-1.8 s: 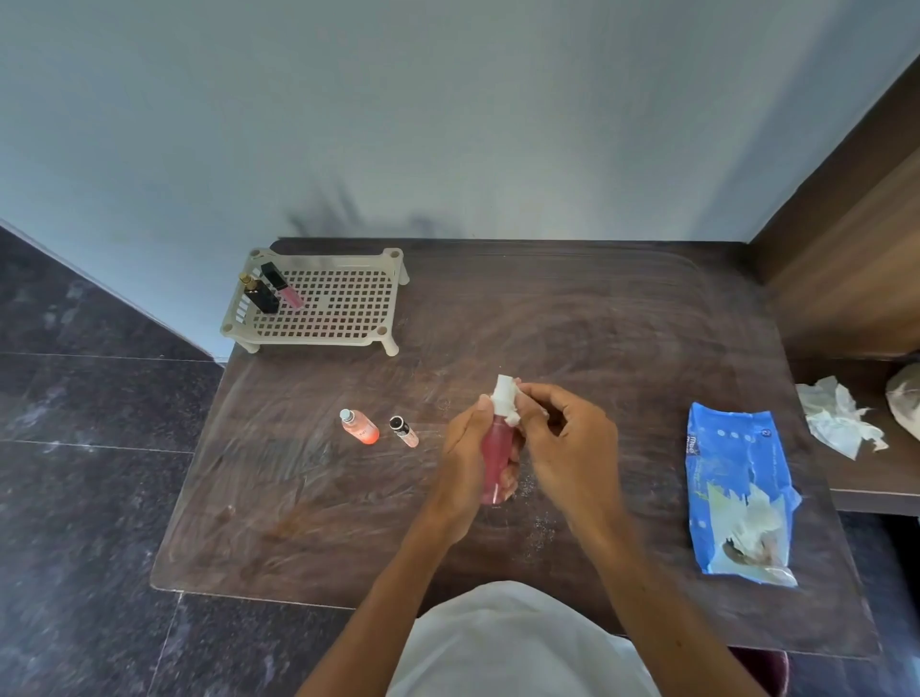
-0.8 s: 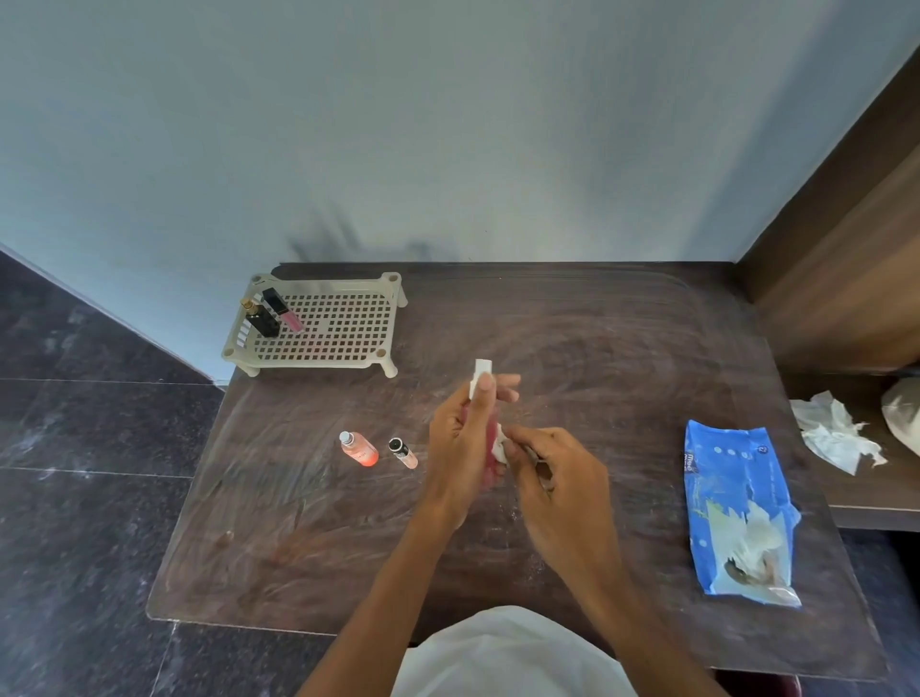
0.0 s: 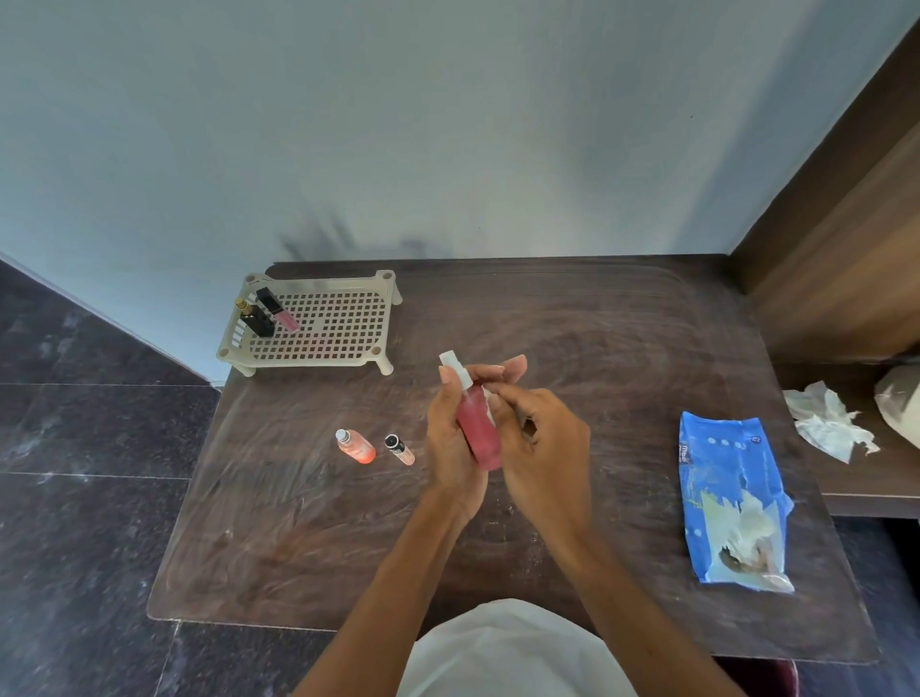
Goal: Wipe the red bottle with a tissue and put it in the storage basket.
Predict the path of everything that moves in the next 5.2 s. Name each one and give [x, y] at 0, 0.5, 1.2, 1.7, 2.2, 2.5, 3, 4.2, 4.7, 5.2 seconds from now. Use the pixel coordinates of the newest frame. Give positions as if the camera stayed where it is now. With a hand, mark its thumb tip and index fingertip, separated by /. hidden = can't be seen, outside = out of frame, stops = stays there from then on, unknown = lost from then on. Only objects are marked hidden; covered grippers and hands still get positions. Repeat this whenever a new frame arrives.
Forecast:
red spray bottle with white cap: [474, 415] [477, 413] [477, 414] [498, 415] [468, 398] [448, 403] [373, 384] [314, 304] stops
small white tissue wad: [490, 404] [491, 398] [508, 444] [510, 405] [515, 444] [492, 449] [423, 377] [330, 340] [331, 341] [336, 329]
left hand: [451, 363]/[507, 374] [457, 358]/[502, 376] [451, 364]/[497, 373] [470, 365]/[509, 369] [420, 356]/[460, 364] [400, 362]/[441, 369] [332, 343]/[372, 340] [297, 334]/[304, 303] [301, 338]/[305, 308] [282, 357]/[284, 333]
right hand: [496, 395]/[482, 379] [498, 406]/[492, 379] [516, 447]/[514, 421] [519, 398]/[511, 385] [514, 424]/[508, 411] [495, 443]/[488, 435] [422, 340]/[408, 366] [309, 314]/[319, 302] [305, 316]/[322, 302] [322, 298]/[336, 324]

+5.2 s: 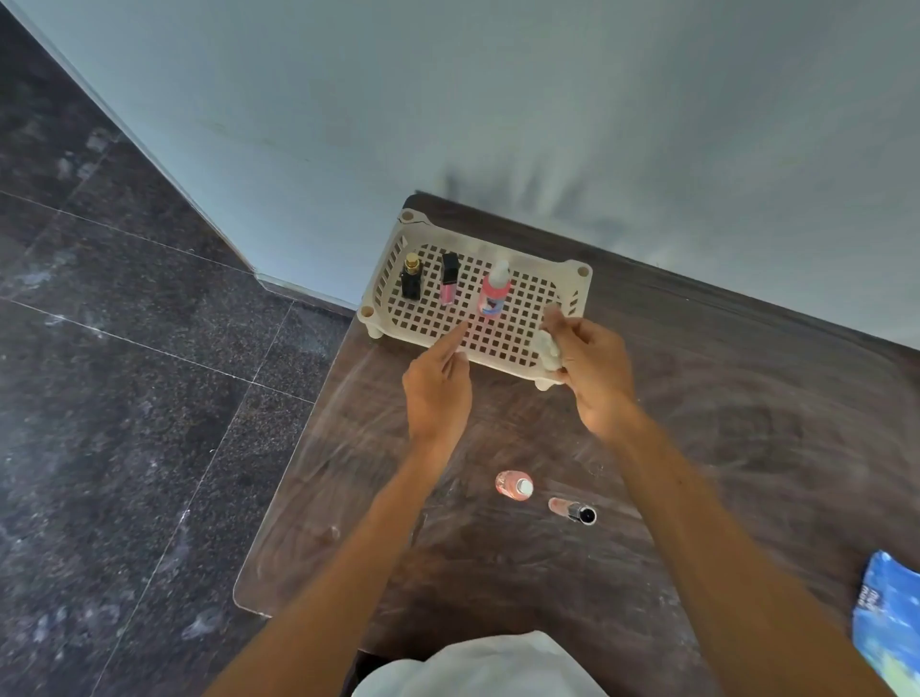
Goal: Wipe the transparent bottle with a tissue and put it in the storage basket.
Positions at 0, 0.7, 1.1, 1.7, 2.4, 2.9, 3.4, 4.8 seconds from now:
small white tissue wad: [546, 348] [653, 517] [684, 565] [758, 535] [774, 543] [774, 536] [782, 543] [765, 582]
slim transparent bottle with black cap: [572, 510] [572, 510] [573, 512] [702, 503] [746, 524] [757, 521] [755, 527] [728, 534]
left hand: [458, 355]/[463, 322] [604, 552]/[592, 496] [592, 521]/[582, 490] [734, 521]/[744, 506] [755, 519]/[756, 499] [777, 518]/[794, 509] [770, 523]/[788, 512] [750, 523]/[755, 510]
right hand: [547, 306]/[539, 336] [667, 528]/[656, 507] [687, 574]/[692, 562] [767, 552]/[765, 518] [778, 563]/[776, 535] [784, 556]/[747, 552] [791, 555]/[739, 560] [805, 593]/[728, 576]

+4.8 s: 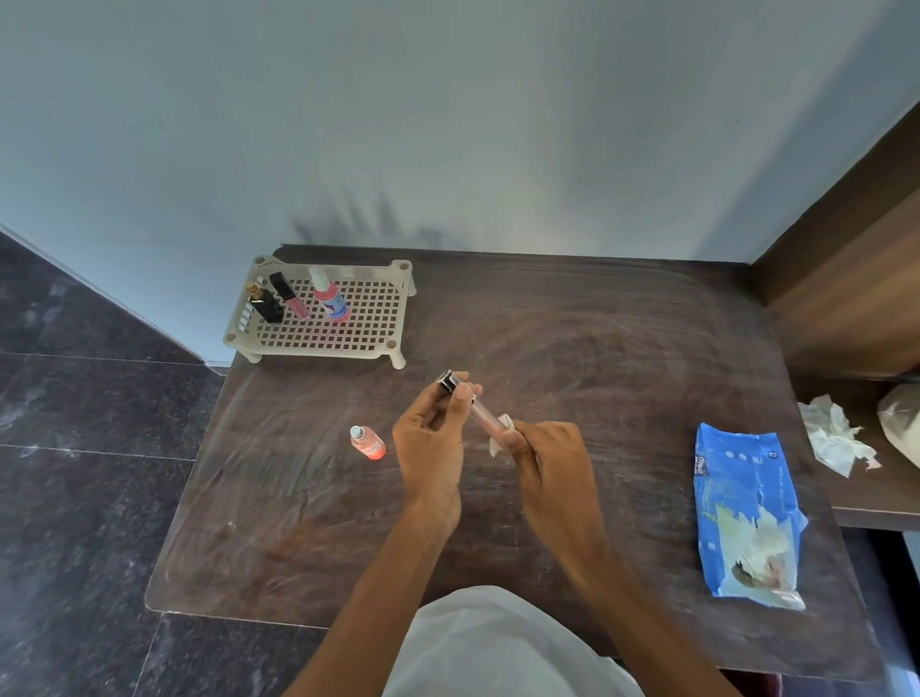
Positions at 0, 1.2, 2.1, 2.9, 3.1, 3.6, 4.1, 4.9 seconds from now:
small white tissue wad: [502, 433] [499, 385] [505, 405] [504, 416] [500, 430] [466, 382] [476, 391] [505, 422]
slim transparent bottle with black cap: [477, 408] [503, 436] [499, 403] [483, 423] [470, 412] [478, 429] [464, 382] [462, 372]
left hand: [468, 387]/[470, 377] [489, 400]/[520, 398] [491, 414]/[503, 385] [470, 427]/[481, 386] [457, 414]/[464, 375] [454, 385]/[489, 382] [457, 379]/[495, 368] [436, 349]/[463, 348]
right hand: [509, 424]/[494, 444] [511, 399]/[506, 376] [507, 422]/[507, 405] [497, 396]/[487, 395] [493, 411]/[487, 408] [483, 387]/[474, 370] [481, 390]/[468, 375] [508, 410]/[503, 406]

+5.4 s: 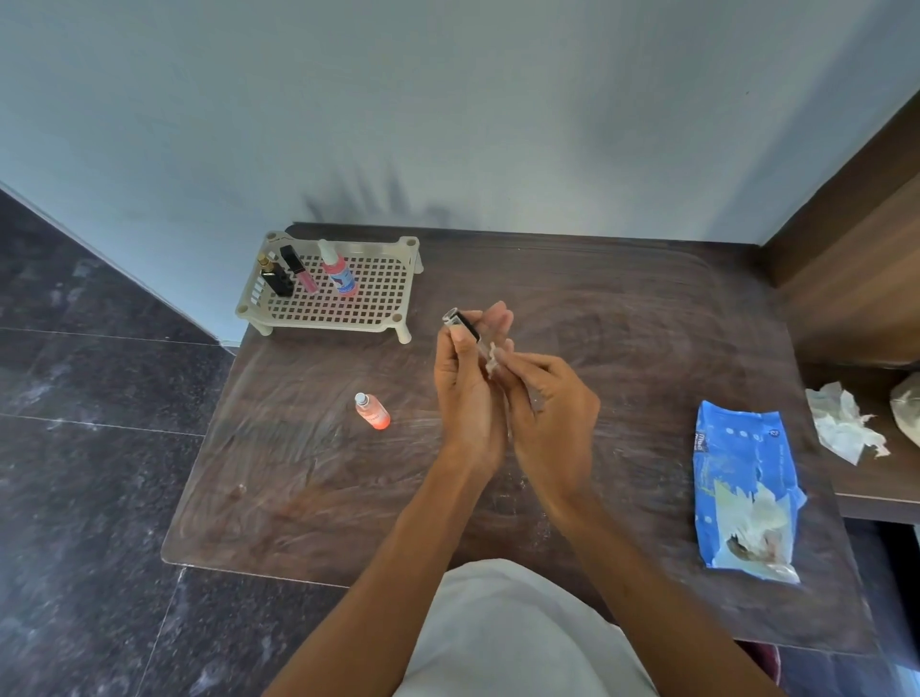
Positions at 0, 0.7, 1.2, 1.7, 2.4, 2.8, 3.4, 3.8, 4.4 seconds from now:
small white tissue wad: [492, 359] [509, 398] [521, 416] [527, 420] [536, 427] [536, 401] [513, 408] [498, 413] [471, 400]
slim transparent bottle with black cap: [477, 341] [493, 369] [489, 380] [500, 377] [497, 379] [504, 380] [504, 404] [476, 385] [404, 368]
left hand: [463, 326]/[488, 321] [480, 346]/[506, 343] [465, 353]/[499, 353] [481, 350]/[509, 353] [470, 351]/[502, 352] [486, 361]/[506, 352] [485, 372]/[511, 365] [456, 357]/[477, 348] [386, 339]/[390, 327]
right hand: [502, 371]/[502, 350] [514, 405]/[514, 383] [525, 415]/[523, 400] [535, 417]/[531, 402] [543, 413]/[532, 410] [548, 397]/[544, 385] [517, 399]/[509, 384] [503, 409]/[498, 394] [474, 390]/[463, 388]

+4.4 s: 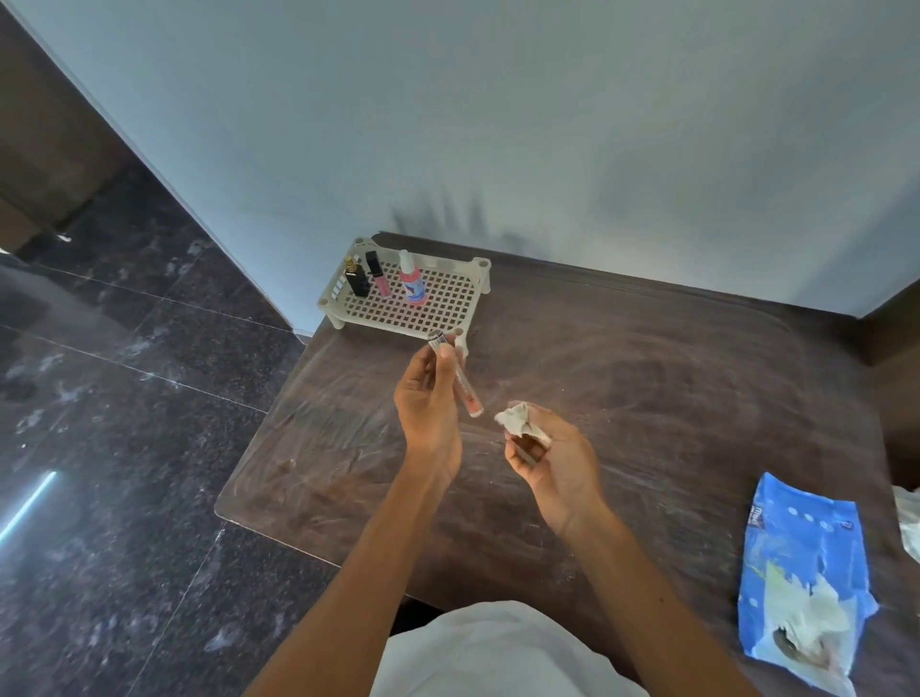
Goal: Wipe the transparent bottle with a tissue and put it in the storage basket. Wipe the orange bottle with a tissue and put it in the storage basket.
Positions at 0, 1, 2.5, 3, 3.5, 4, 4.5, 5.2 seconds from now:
small white tissue wad: [517, 421] [459, 291] [481, 294] [503, 425] [520, 444] [535, 426] [550, 422] [548, 453]
slim transparent bottle with black cap: [460, 378] [454, 277] [439, 281] stops
orange bottle with silver nozzle: [421, 415] [421, 415] [421, 415] [421, 415] [453, 405] [533, 431] [549, 438] [546, 413]
left hand: [448, 348]/[453, 338] [403, 304]/[411, 284] [391, 342]/[406, 314] [424, 428]/[410, 391] [455, 399]/[449, 387] [530, 413]/[540, 406] [542, 415]/[567, 413] [535, 399]/[565, 407]
right hand: [522, 412]/[512, 408] [442, 281]/[448, 285] [456, 292]/[478, 283] [500, 418]/[494, 402] [517, 443]/[514, 441] [547, 428]/[543, 413] [562, 420]/[561, 408] [556, 460]/[560, 438]

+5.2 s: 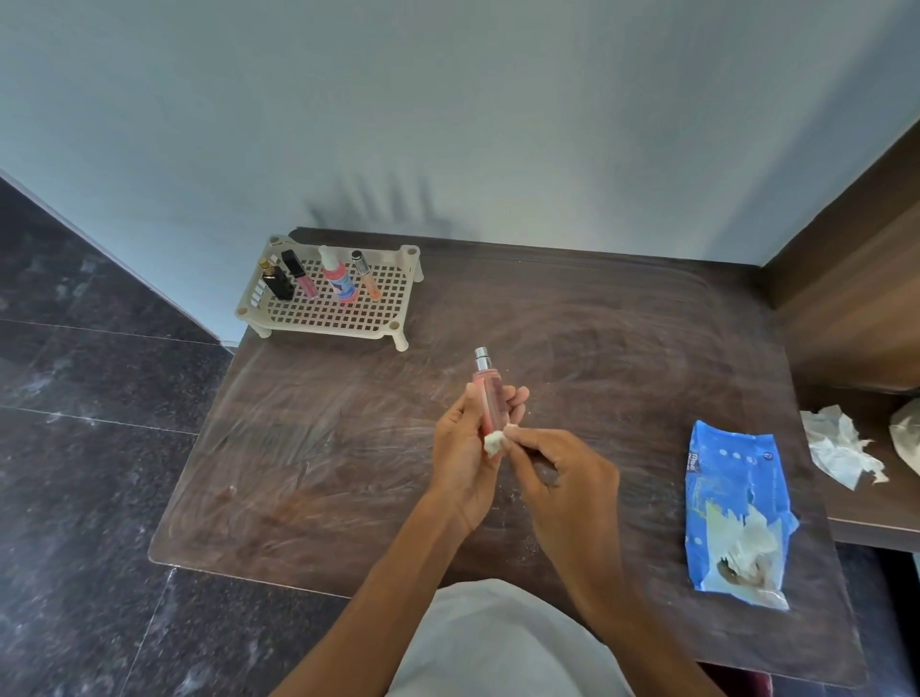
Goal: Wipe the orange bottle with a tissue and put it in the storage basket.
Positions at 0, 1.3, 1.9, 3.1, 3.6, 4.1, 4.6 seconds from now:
small white tissue wad: [494, 441] [479, 415] [470, 387] [460, 388] [460, 430] [455, 430] [468, 365]
orange bottle with silver nozzle: [490, 400] [477, 408] [470, 418] [463, 400] [463, 391] [457, 391] [475, 395]
left hand: [476, 387]/[508, 391] [472, 380]/[489, 388] [456, 385]/[495, 385] [457, 369]/[484, 375] [443, 378]/[473, 375] [433, 370]/[466, 369] [467, 367]/[490, 367]
right hand: [503, 447]/[505, 425] [487, 411]/[483, 400] [481, 390]/[475, 383] [470, 386]/[467, 374] [467, 433]/[472, 413] [460, 434]/[464, 413] [477, 364]/[475, 353]

